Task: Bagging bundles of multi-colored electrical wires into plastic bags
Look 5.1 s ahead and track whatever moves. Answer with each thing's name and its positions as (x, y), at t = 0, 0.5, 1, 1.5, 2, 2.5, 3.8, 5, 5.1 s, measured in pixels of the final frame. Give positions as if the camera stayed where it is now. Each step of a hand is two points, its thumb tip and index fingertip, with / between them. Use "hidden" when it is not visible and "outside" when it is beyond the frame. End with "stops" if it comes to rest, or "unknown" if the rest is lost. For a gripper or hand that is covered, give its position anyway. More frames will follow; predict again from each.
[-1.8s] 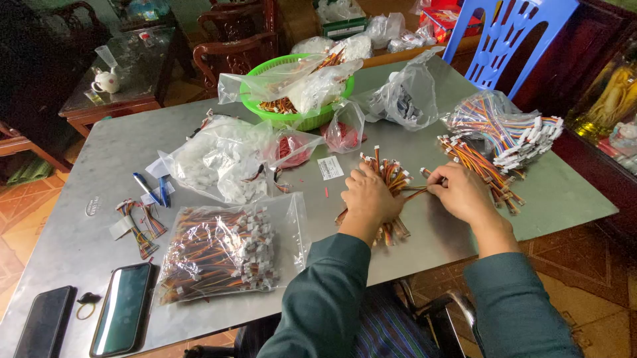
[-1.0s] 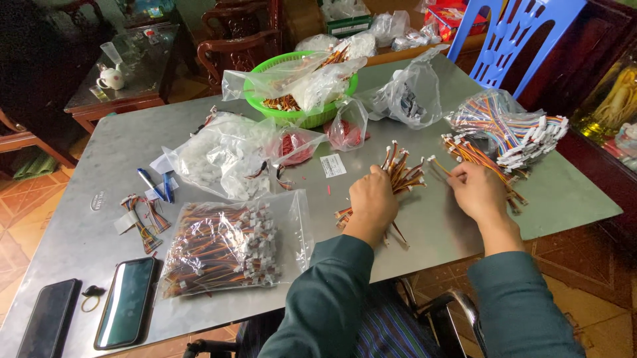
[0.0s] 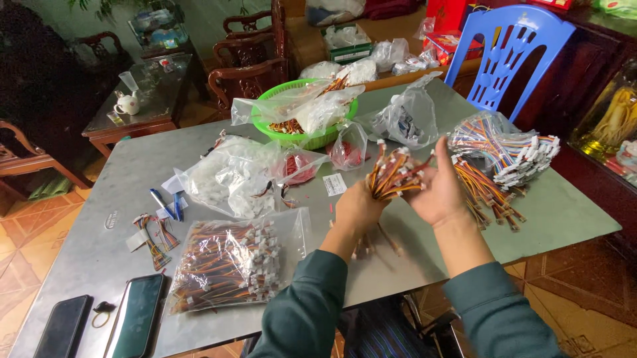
bundle of orange multicolored wires with white connectors: (383, 191) (371, 194) (375, 188) (360, 186) (346, 183) (334, 181) (315, 170) (334, 186) (334, 185)
left hand: (392, 196)/(377, 196) (382, 202)/(370, 200) (397, 189)/(384, 194) (380, 176)/(369, 189) (357, 166)/(353, 173) (341, 160)/(343, 168) (307, 150)/(322, 155) (341, 168)/(343, 180) (343, 163)/(343, 174)
right hand: (440, 136)/(395, 149) (503, 147)/(491, 148) (420, 152)/(393, 156) (415, 179)/(406, 177) (363, 193)/(374, 186) (390, 195)/(383, 196) (410, 170)/(412, 174) (433, 148)/(434, 151) (423, 150)/(425, 154)

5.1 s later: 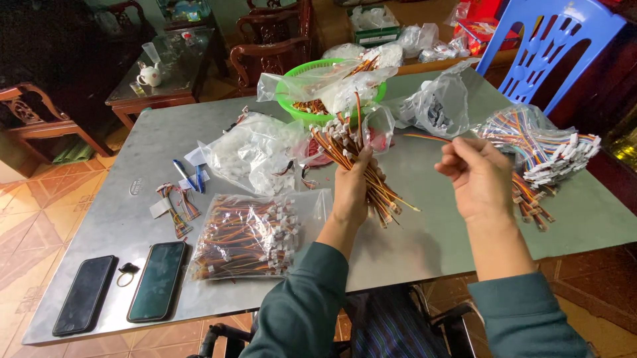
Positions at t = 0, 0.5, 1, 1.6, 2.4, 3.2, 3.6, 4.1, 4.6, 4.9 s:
bundle of orange multicolored wires with white connectors: (359, 168) (369, 159) (395, 186) (390, 197) (378, 167) (392, 183) (382, 175) (351, 162) (351, 161) (353, 167)
left hand: (371, 147)/(369, 158) (393, 139)/(384, 142) (416, 188)/(401, 177) (406, 180)/(396, 183) (398, 149)/(382, 146) (422, 187)/(416, 193) (402, 153)/(405, 164) (358, 140)/(365, 131) (363, 140)/(365, 129) (371, 155)/(377, 133)
right hand: (457, 139)/(458, 143) (427, 158)/(403, 164) (421, 140)/(406, 116) (361, 196)/(366, 137) (378, 200)/(381, 196) (390, 170)/(413, 123) (438, 141)/(412, 131) (407, 175)/(403, 170) (391, 176)/(396, 167) (397, 194)/(402, 189)

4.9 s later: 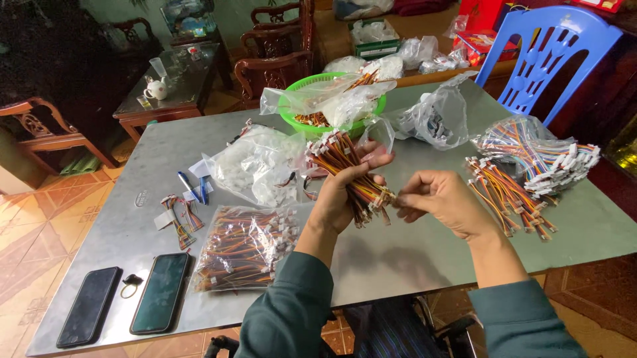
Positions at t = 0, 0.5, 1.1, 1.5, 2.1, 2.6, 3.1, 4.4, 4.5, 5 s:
bundle of orange multicolored wires with white connectors: (351, 177) (377, 194) (358, 188) (391, 201) (389, 223) (343, 179) (360, 180) (397, 243) (394, 244) (367, 285)
left hand: (370, 166)/(375, 145) (400, 199)/(400, 188) (377, 170)/(376, 184) (418, 200)/(421, 184) (416, 207)/(408, 201) (343, 146)/(347, 163) (353, 146)/(378, 164) (428, 273)/(418, 277) (425, 266)/(413, 280) (376, 318)/(360, 319)
right hand: (395, 203)/(400, 198) (390, 180)/(395, 177) (463, 141)/(467, 141) (412, 160)/(410, 160) (368, 204)/(359, 179) (455, 160)/(441, 132) (445, 177)/(414, 151) (380, 217)/(373, 195) (374, 219)/(369, 197) (390, 327)/(352, 214)

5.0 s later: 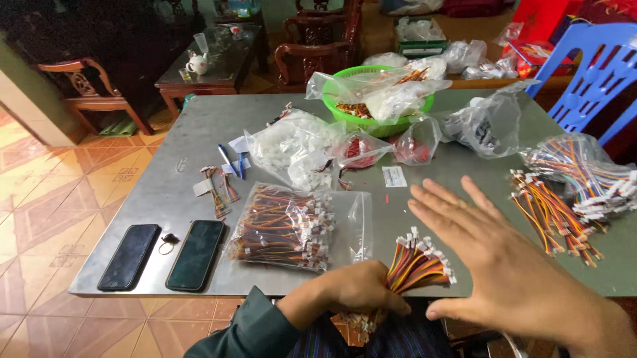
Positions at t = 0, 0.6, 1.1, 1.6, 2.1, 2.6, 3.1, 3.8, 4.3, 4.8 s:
bundle of orange multicolored wires with white connectors: (400, 278) (449, 302) (433, 265) (436, 267) (395, 258) (419, 251) (384, 230) (367, 252) (361, 250) hidden
clear zip bag of orange wires: (296, 228) (296, 228) (291, 229) (302, 237) (296, 235) (310, 236) (314, 239) (316, 254) (308, 250) (306, 255)
left hand: (406, 311)/(388, 310) (410, 357)/(414, 347) (326, 222)/(319, 190) (367, 251)/(337, 183) (354, 224)/(358, 223) (368, 243)/(389, 224) (377, 255)/(392, 238) (339, 248)/(325, 209) (368, 261)/(328, 249) (392, 258)/(390, 259)
right hand: (425, 321)/(408, 203) (414, 301)/(378, 266) (405, 258)/(421, 263) (405, 255)/(415, 264) (383, 270)/(377, 255) (376, 244)/(369, 241) (357, 243)/(352, 224) (360, 253)/(359, 235) (353, 260)/(352, 248) (367, 260)/(363, 260)

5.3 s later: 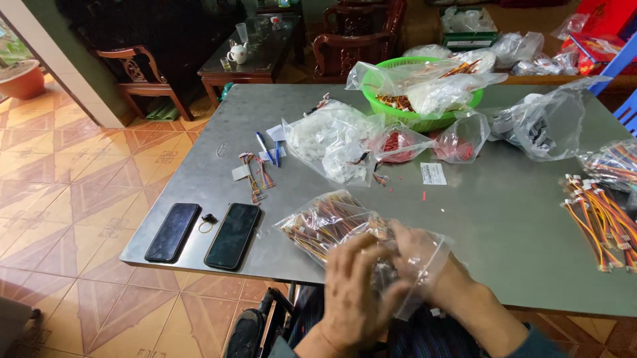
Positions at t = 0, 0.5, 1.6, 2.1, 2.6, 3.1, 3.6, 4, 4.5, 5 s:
bundle of orange multicolored wires with white connectors: hidden hidden hidden (399, 223) (412, 204) hidden hidden hidden hidden hidden
clear zip bag of orange wires: (353, 244) (347, 241) (333, 224) (330, 224) (353, 220) (411, 214) (410, 203) (399, 204) (399, 190) (409, 200)
left hand: (410, 285)/(390, 247) (372, 239)/(373, 219) (381, 241)/(360, 190) (372, 229)/(359, 202) (413, 206)/(413, 170) (364, 138)/(396, 117) (359, 129)/(408, 128) (358, 146)/(408, 145) (374, 255)/(344, 154) (401, 253)/(387, 188)
right hand: (399, 257)/(389, 247) (398, 255)/(387, 245) (375, 217)/(377, 227) (455, 213)/(427, 196) (447, 173)/(418, 152) (458, 110)/(442, 95) (506, 107)/(496, 124) (445, 166)/(446, 183) (449, 155)/(457, 181) (438, 134)/(435, 116)

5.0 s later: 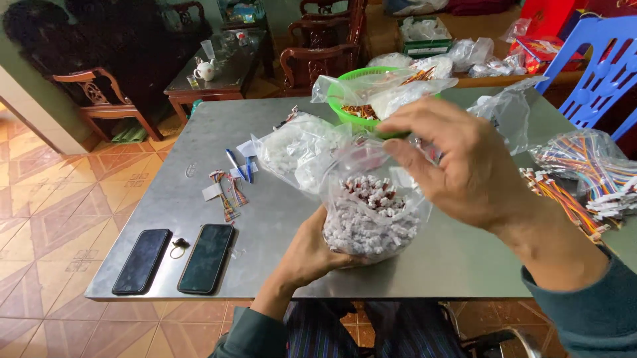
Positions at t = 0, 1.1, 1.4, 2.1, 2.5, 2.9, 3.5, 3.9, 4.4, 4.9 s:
clear zip bag of orange wires: (372, 209) (364, 227) (377, 239) (368, 238) (369, 239) (369, 236) (370, 238) (365, 242) stops
left hand: (368, 262)/(352, 198) (364, 231)/(380, 209) (359, 257)/(337, 200) (387, 261)/(361, 215) (365, 245)/(326, 191) (306, 211)/(313, 199) (288, 204)/(318, 204) (305, 206)/(325, 205) (287, 204)/(322, 199) (312, 214)/(314, 194)
right hand: (385, 147)/(381, 130) (436, 242)/(419, 198) (442, 252)/(416, 225) (395, 259)/(401, 231) (401, 250)/(394, 223) (391, 258)/(382, 225) (377, 253)/(377, 219) (368, 268)/(353, 219) (360, 258)/(352, 224) (402, 255)/(403, 233)

